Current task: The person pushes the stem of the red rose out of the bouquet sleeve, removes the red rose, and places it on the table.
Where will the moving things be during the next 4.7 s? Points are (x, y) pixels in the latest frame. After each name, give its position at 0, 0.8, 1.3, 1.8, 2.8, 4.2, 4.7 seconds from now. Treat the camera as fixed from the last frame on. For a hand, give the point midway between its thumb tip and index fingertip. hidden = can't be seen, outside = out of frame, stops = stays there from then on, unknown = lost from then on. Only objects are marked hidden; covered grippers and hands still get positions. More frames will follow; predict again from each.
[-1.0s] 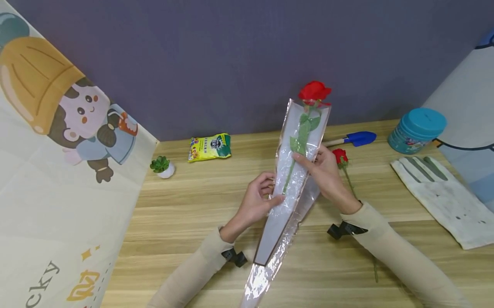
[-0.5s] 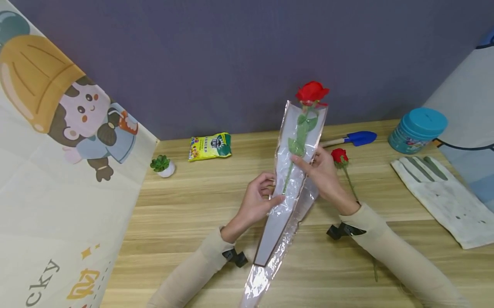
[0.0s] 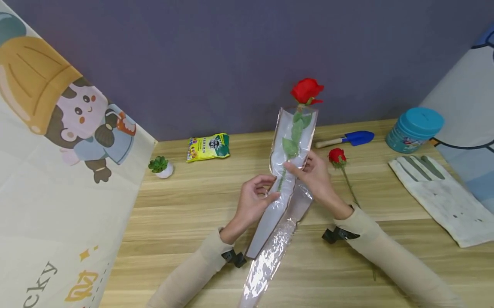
large red rose with leaves: (298, 125) (287, 120) (297, 118) (309, 114) (305, 117) (312, 128) (315, 136)
clear white bouquet sleeve: (284, 180) (277, 181) (282, 182) (287, 181) (280, 181) (272, 179) (271, 184)
left hand: (281, 188) (277, 184) (280, 186) (282, 186) (279, 170) (269, 180) (271, 185)
right hand: (291, 159) (283, 164) (289, 161) (295, 154) (290, 154) (329, 119) (331, 122)

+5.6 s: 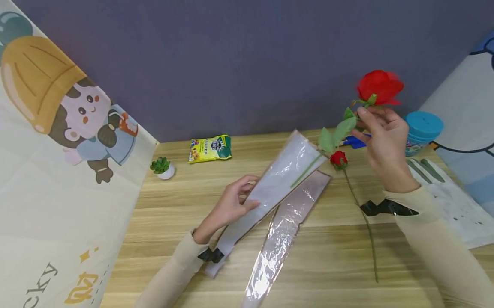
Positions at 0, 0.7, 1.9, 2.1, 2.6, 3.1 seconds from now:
large red rose with leaves: (347, 127) (411, 108) (399, 173) (393, 178) (377, 186) (375, 190)
clear white bouquet sleeve: (266, 192) (256, 196) (235, 204) (235, 205) (236, 209) (235, 210)
left hand: (263, 193) (251, 195) (237, 194) (237, 195) stops
right hand: (367, 109) (440, 92) (404, 152) (397, 157) (378, 163) (373, 168)

